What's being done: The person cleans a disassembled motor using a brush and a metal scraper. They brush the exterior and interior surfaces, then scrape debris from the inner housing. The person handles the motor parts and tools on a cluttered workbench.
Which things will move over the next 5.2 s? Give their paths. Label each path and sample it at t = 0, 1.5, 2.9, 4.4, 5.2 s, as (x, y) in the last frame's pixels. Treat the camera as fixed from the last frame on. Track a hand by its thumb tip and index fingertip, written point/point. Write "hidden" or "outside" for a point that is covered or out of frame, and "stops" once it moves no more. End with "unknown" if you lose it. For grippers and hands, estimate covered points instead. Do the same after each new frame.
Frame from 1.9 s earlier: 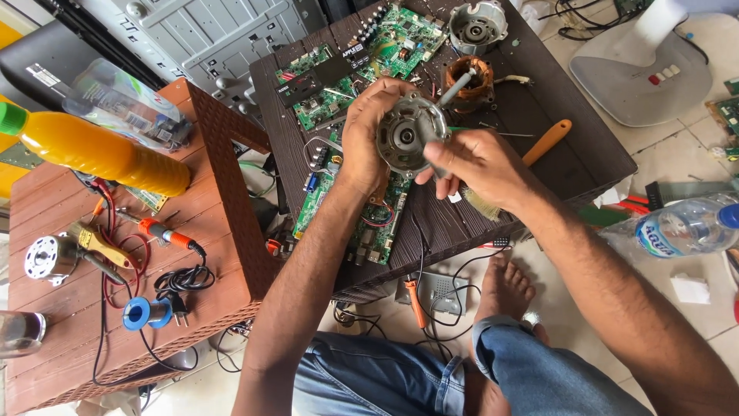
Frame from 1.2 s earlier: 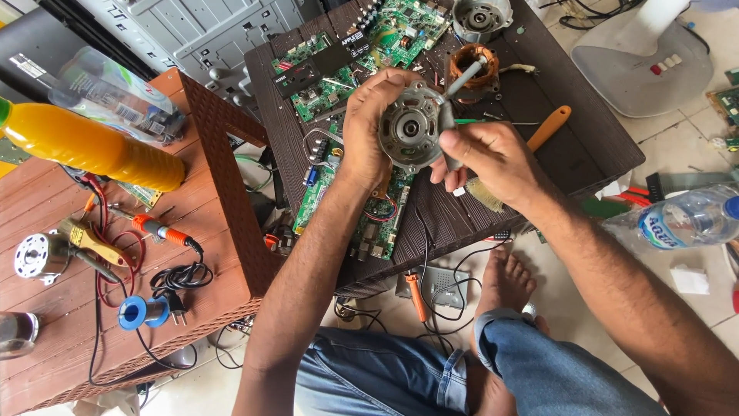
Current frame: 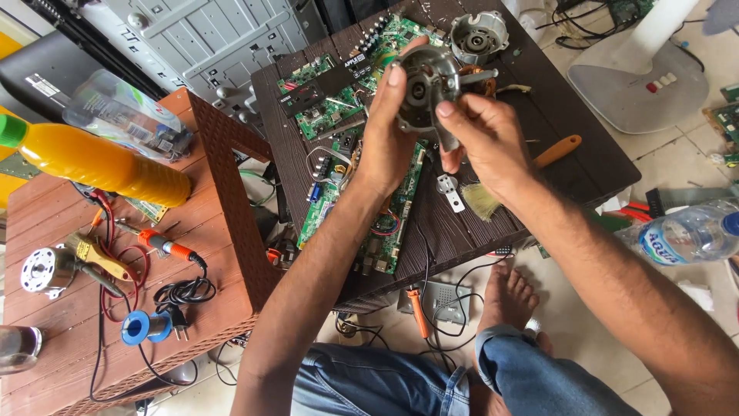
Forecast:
round metal motor housing with gray rod: (425, 90) (380, 42) (383, 42) (386, 43) (377, 49)
flat metal scraper blade: (442, 116) (404, 70) (402, 84) (407, 77) (416, 65)
left hand: (396, 73)/(427, 40) (341, 23)/(385, 22) (347, 27)/(386, 7) (343, 32)/(390, 20) (334, 30)/(380, 13)
right hand: (445, 111)/(446, 124) (399, 70)/(399, 72) (395, 79)/(398, 78) (403, 73)/(406, 75) (412, 61)/(420, 71)

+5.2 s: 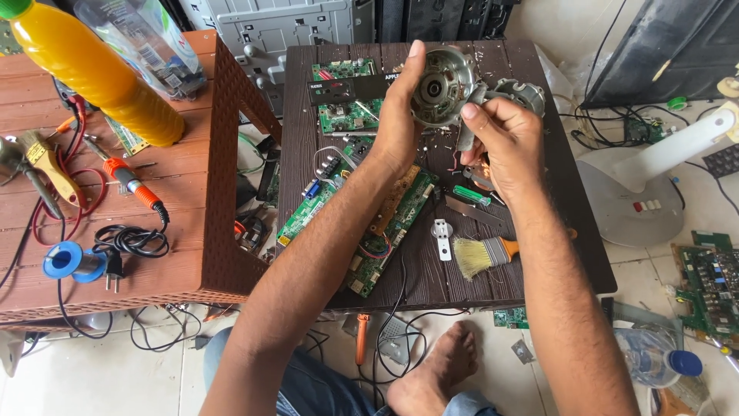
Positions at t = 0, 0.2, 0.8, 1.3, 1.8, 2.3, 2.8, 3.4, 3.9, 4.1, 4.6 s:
round metal motor housing with gray rod: (442, 88) (451, 90) (458, 89) (459, 91) (461, 99) (456, 92) (443, 86) (458, 96) (464, 96) (468, 103) (473, 109)
flat metal scraper blade: (470, 118) (475, 117) (480, 121) (482, 119) (483, 119) (480, 123) (477, 132) (487, 118) (495, 117) stops
left hand: (411, 53)/(457, 55) (420, 54)/(467, 58) (432, 55)/(469, 65) (439, 61)/(473, 68) (455, 73)/(481, 61) (442, 64)/(470, 64) (416, 55)/(463, 69) (440, 67)/(471, 69) (445, 70)/(472, 67) (455, 78)/(479, 67) (471, 108)/(483, 71)
right hand: (468, 112)/(470, 124) (471, 112)/(467, 122) (479, 112)/(468, 119) (480, 109)/(465, 114) (483, 109)/(469, 118) (480, 112)/(470, 126) (479, 117)/(457, 114) (483, 109)/(473, 114) (500, 97)/(476, 110) (509, 92)/(478, 110) (507, 92)/(474, 105)

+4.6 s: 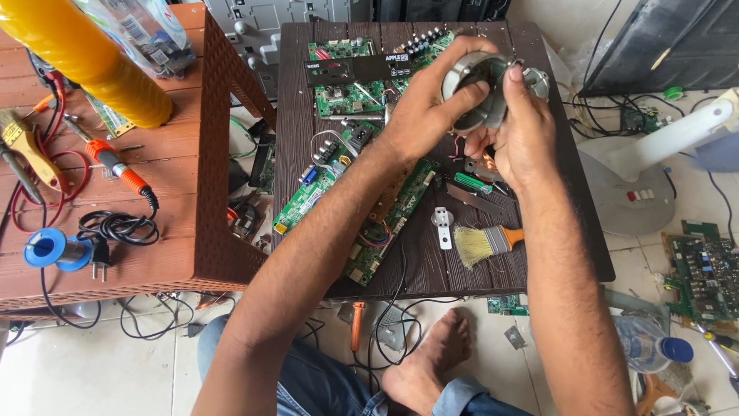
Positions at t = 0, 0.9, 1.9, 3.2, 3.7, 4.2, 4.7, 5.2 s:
round metal motor housing with gray rod: (479, 92) (492, 91) (428, 65) (453, 104) (449, 97) (442, 71) (444, 74) (443, 68)
flat metal scraper blade: (505, 98) (509, 102) (508, 93) (480, 132) (473, 121) (469, 107) stops
left hand: (477, 91)/(492, 51) (497, 112)/(504, 54) (432, 42)/(437, 33) (473, 93)/(482, 86) (460, 68)/(473, 72) (429, 36)/(455, 39) (431, 40)/(456, 50) (424, 35)/(456, 43)
right hand: (516, 74)/(479, 89) (531, 70)/(494, 82) (514, 76)/(498, 84) (468, 111)/(492, 111) (462, 109)/(490, 103) (467, 97)/(484, 120) (468, 91)/(482, 117) (470, 91)/(482, 118)

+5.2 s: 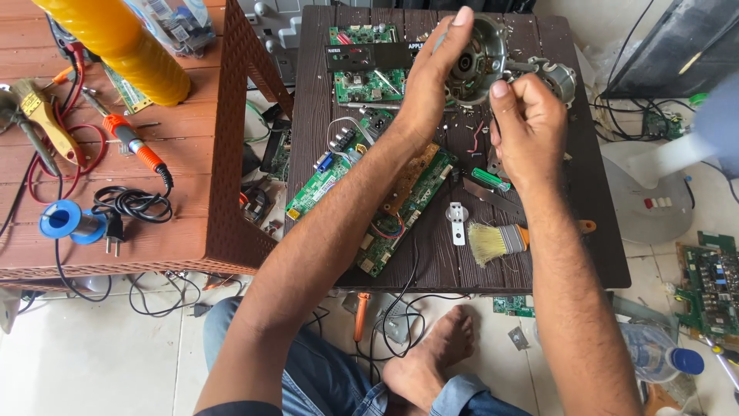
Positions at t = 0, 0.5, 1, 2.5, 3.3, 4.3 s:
round metal motor housing with gray rod: (473, 61) (480, 69) (478, 86) (489, 97) (485, 102) (484, 106)
flat metal scraper blade: (498, 104) (505, 100) (505, 100) (523, 105) (508, 120) (512, 120)
left hand: (458, 25)/(488, 36) (463, 29)/(491, 32) (482, 47)/(494, 69) (505, 74)/(514, 68) (502, 83)/(508, 79) (492, 71)/(503, 80)
right hand: (498, 87)/(509, 115) (505, 85)/(513, 117) (508, 87)/(516, 119) (544, 78)/(537, 81) (522, 96)/(511, 93) (512, 92)/(530, 88)

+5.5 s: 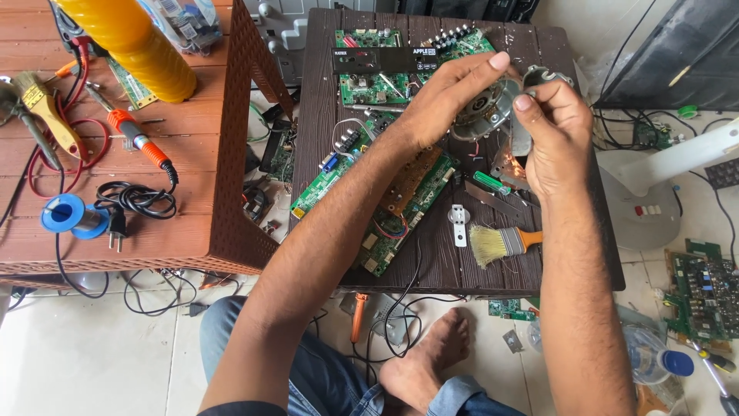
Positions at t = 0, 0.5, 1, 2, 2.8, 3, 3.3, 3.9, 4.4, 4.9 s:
round metal motor housing with gray rod: (483, 106) (488, 110) (489, 111) (480, 84) (491, 103) (489, 102) (483, 107) (487, 109) (497, 114) (490, 104)
left hand: (496, 63)/(515, 88) (505, 76)/(516, 93) (509, 81)/(509, 101) (476, 41)/(506, 52) (501, 56)/(522, 73) (503, 63)/(522, 76) (501, 69)/(518, 79) (503, 80)/(518, 89) (517, 97)/(525, 105) (507, 86)/(511, 93)
right hand: (519, 100)/(531, 105) (522, 92)/(535, 110) (518, 92)/(535, 112) (533, 89)/(531, 92) (535, 90)/(542, 86) (528, 92)/(536, 75) (522, 97)/(530, 89) (528, 100)/(528, 92) (547, 90)/(550, 85) (523, 98)/(530, 83)

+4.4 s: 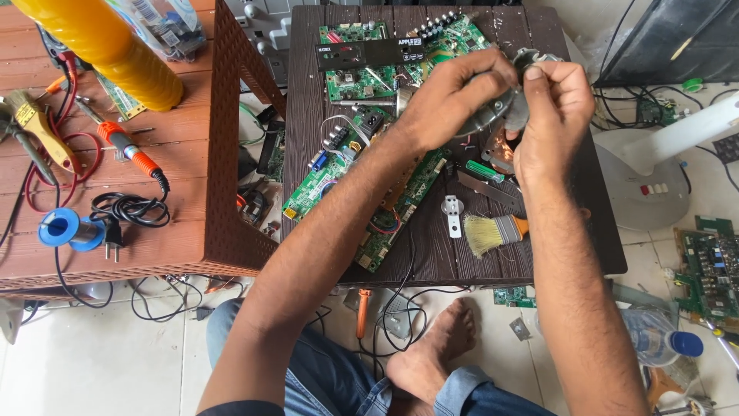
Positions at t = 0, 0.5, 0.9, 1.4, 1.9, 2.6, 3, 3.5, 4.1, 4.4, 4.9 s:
round metal motor housing with gray rod: (482, 105) (474, 96) (478, 95) (470, 89) (452, 66) (426, 63) (439, 73) (440, 75) (442, 81) (447, 86) (447, 87)
flat metal scraper blade: (520, 104) (498, 111) (505, 114) (518, 100) (503, 105) (463, 98) (439, 94) (447, 120) stops
left hand: (499, 87)/(510, 94) (490, 76)/(495, 82) (494, 80)/(496, 82) (475, 58)/(497, 64) (429, 40)/(468, 9) (393, 26)/(429, 15) (395, 23)/(442, 21) (383, 19)/(443, 24) (377, 22)/(447, 33) (377, 26)/(455, 44) (374, 25)/(458, 43)
right hand: (533, 78)/(535, 73) (508, 87)/(514, 72) (512, 87)/(510, 76) (532, 73)/(531, 66) (508, 83)/(527, 79) (432, 103)/(435, 96) (449, 102)/(448, 93) (447, 112)/(448, 121) (448, 113)/(449, 134) (452, 113)/(456, 136) (447, 116)/(456, 141)

